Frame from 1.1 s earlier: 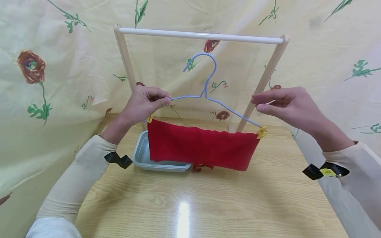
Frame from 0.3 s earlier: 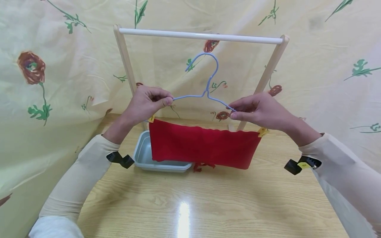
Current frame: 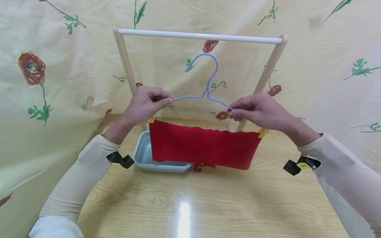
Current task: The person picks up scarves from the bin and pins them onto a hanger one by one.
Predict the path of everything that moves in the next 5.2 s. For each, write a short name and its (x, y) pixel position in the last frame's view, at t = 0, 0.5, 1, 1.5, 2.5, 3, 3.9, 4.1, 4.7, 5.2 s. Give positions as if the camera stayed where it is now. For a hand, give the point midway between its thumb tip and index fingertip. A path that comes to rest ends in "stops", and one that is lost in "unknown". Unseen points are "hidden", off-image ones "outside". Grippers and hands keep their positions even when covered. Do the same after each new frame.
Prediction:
blue wire hanger with pinned red scarf: (205, 132) (209, 132) (213, 131) (219, 132) (237, 126) (245, 114) (229, 101) (226, 101) (218, 108) (214, 110)
left hand: (179, 101) (183, 102) (186, 101) (172, 90) (139, 96) (147, 100) stops
right hand: (236, 114) (241, 111) (245, 108) (250, 108) (277, 99) (282, 84) (258, 70) (254, 73) (243, 85) (239, 88)

